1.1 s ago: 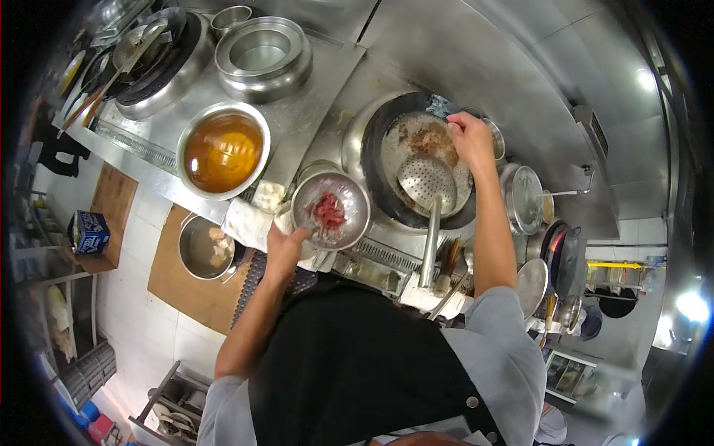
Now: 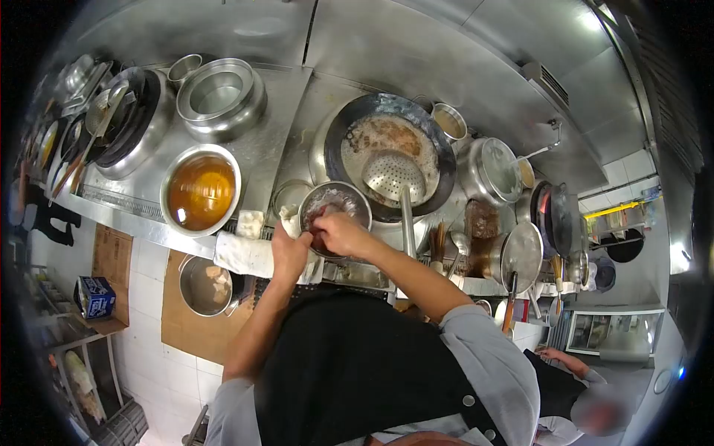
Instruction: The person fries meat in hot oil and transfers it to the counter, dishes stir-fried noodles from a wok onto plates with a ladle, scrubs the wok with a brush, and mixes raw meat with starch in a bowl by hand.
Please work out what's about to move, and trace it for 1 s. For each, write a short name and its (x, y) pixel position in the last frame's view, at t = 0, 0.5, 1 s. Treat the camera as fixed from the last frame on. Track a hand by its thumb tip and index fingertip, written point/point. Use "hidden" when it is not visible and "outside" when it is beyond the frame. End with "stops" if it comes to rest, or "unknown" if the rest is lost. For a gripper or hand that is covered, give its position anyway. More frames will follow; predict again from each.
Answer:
steel mixing bowl: (335, 217) (335, 184) (305, 212)
handful of raw red meat slices: (324, 229) (358, 147) (390, 127)
left hand: (307, 231)/(297, 212) (312, 200)/(304, 183) (284, 232)/(276, 210)
right hand: (323, 231)/(318, 224) (373, 143)/(368, 142) (387, 129)/(384, 126)

